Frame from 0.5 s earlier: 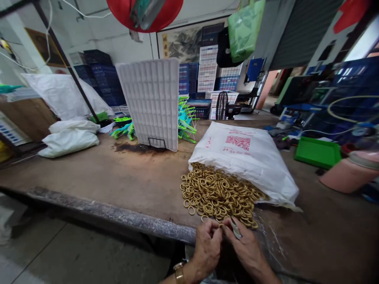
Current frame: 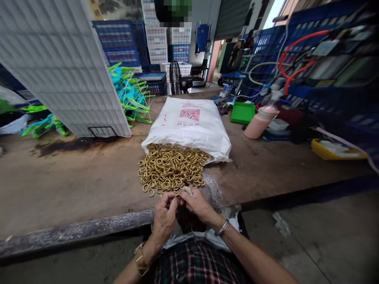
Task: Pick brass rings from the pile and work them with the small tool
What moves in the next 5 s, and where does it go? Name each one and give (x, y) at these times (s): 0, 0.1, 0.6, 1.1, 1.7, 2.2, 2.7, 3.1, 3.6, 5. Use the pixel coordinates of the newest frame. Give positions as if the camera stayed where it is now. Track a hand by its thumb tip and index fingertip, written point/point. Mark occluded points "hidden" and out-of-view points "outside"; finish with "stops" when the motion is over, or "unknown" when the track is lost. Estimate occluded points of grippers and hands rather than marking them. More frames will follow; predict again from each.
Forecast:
small knife with white-wrapped handle: (188, 190) (189, 189) (187, 190) (181, 199) (180, 199) (184, 182) (178, 169) (186, 180) (183, 184) (179, 194)
brass ring: (178, 196) (178, 195) (177, 195) (175, 197) (174, 197) (177, 201) (168, 209) hidden hidden hidden
brass ring: hidden hidden hidden hidden hidden hidden hidden (177, 180) (173, 190) (173, 193)
left hand: (178, 197)/(179, 198) (179, 197)/(180, 198) (178, 197)/(180, 201) (176, 196)/(176, 199) (176, 196)/(176, 201) (177, 199)/(179, 205) (169, 197)/(169, 206) (169, 184)/(169, 182) (172, 188)/(173, 194) (173, 193)/(173, 201)
right hand: (180, 191)/(181, 200) (180, 191)/(181, 198) (180, 191)/(179, 197) (185, 202)/(180, 203) (185, 201)/(180, 199) (188, 184)/(183, 183) (180, 169)/(179, 171) (179, 180)/(179, 185) (176, 184)/(180, 194) (181, 198)/(177, 198)

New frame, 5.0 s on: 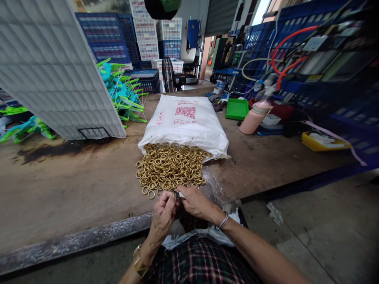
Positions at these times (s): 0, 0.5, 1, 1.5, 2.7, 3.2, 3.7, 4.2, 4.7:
small knife with white-wrapped handle: (180, 195) (174, 188) (172, 186) (184, 181) (185, 181) (184, 183) (178, 192) (177, 193) (171, 199)
brass ring: (175, 195) (157, 215) (157, 204) hidden hidden hidden hidden hidden hidden
brass ring: hidden hidden hidden (174, 186) (176, 191) (177, 192) (173, 192) (172, 195) hidden
handful of brass rings: hidden hidden (156, 211) hidden hidden hidden hidden hidden (138, 205)
left hand: (174, 195)/(175, 202) (157, 195)/(160, 202) (158, 195)/(158, 198) (171, 186)/(171, 186) (175, 191)/(177, 197) (174, 192)/(175, 198) (172, 191)/(174, 199) (172, 193)/(172, 202) (137, 188)/(140, 194)
right hand: (182, 198)/(178, 199) (176, 191)/(172, 185) (175, 187)/(171, 185) (177, 185)/(179, 189) (178, 185)/(181, 190) (179, 184)/(182, 191) (182, 196)/(177, 197) (182, 197)/(176, 195) (174, 201)/(170, 197)

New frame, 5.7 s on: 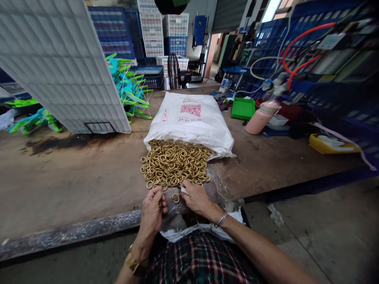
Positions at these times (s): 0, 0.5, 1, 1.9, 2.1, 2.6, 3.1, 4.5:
small knife with white-wrapped handle: (183, 189) (176, 195) (184, 190) (184, 187) (185, 189) (178, 196) (180, 182) (185, 183)
left hand: (164, 189)/(161, 189) (162, 189)/(160, 189) (174, 192)/(172, 200) (176, 193)/(176, 201) (174, 192)/(175, 200) (174, 191)/(174, 198) (168, 191)/(170, 198) (176, 190)/(176, 194)
right hand: (182, 192)/(181, 189) (178, 197)/(175, 195) (176, 191)/(175, 194) (178, 187)/(180, 195) (181, 188)/(180, 195) (182, 199)/(178, 198) (183, 183)/(180, 182) (176, 187)/(177, 191)

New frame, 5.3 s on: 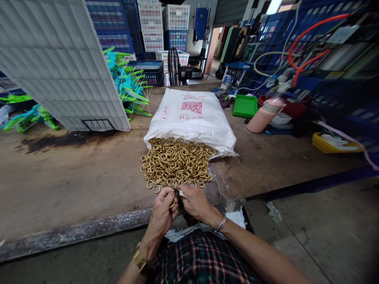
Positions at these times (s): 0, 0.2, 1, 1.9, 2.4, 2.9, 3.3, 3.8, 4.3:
small knife with white-wrapped handle: (181, 192) (180, 193) (182, 176) (192, 176) (190, 181) (189, 189) (186, 191) (190, 178) (189, 177)
left hand: (174, 191)/(173, 195) (175, 191)/(173, 197) (168, 191)/(169, 191) (180, 189)/(180, 184) (183, 187)/(183, 191) (183, 187)/(182, 191) (183, 187)/(181, 193) (179, 190)/(178, 196) (173, 188)/(173, 192)
right hand: (184, 197)/(178, 195) (184, 197)/(178, 194) (183, 178)/(183, 175) (183, 185)/(182, 182) (183, 183)/(187, 188) (189, 191)/(187, 193) (190, 195)/(185, 193) (192, 180)/(189, 178) (188, 178)/(185, 176)

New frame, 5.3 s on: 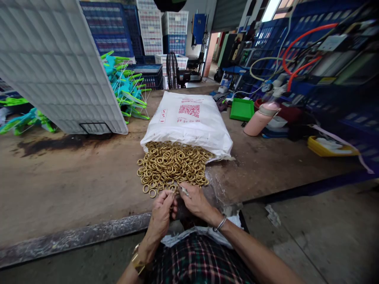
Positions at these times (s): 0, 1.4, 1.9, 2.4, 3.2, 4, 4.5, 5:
small knife with white-wrapped handle: (184, 191) (180, 185) (191, 179) (186, 184) (184, 184) (178, 196) (173, 189) (173, 186)
brass ring: (176, 192) (168, 192) hidden hidden hidden hidden hidden hidden
brass ring: hidden hidden (184, 188) (179, 183) (177, 191) (173, 196) hidden hidden
handful of brass rings: hidden (164, 207) (171, 202) (172, 204) (173, 209) (165, 211) (160, 212) (157, 206)
left hand: (175, 192)/(174, 197) (167, 193)/(168, 188) (173, 189)/(172, 188) (175, 191)/(175, 194) (177, 192)/(177, 196) (177, 195)/(175, 203) (161, 193)/(163, 199) (161, 192)/(161, 196)
right hand: (181, 191)/(180, 196) (184, 188)/(181, 185) (181, 180)/(182, 183) (178, 184)/(177, 184) (179, 185)/(179, 192) (185, 198)/(180, 195) (176, 190)/(173, 186) (178, 190)/(173, 185)

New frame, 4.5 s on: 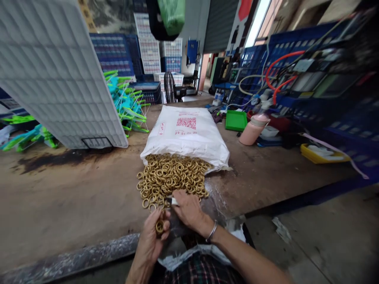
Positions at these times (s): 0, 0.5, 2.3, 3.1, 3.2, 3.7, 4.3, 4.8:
small knife with white-wrapped handle: (173, 201) (173, 199) (223, 250) (209, 226) (206, 222) (197, 210) stops
brass ring: hidden hidden (213, 260) (195, 228) (193, 224) (185, 215) (186, 210) (187, 212)
handful of brass rings: (160, 226) (157, 221) (189, 246) hidden hidden hidden hidden hidden
left hand: (161, 206)/(163, 212) (160, 205)/(161, 210) (193, 235)/(192, 233) (198, 228)/(196, 232) (195, 224)/(193, 228) (185, 215)/(187, 222) stops
right hand: (176, 203)/(173, 198) (178, 203)/(173, 197) (215, 256)/(214, 260) (199, 226)/(199, 232) (196, 223)/(196, 227) (188, 211)/(187, 215) (188, 206)/(192, 216) (190, 206)/(190, 215)

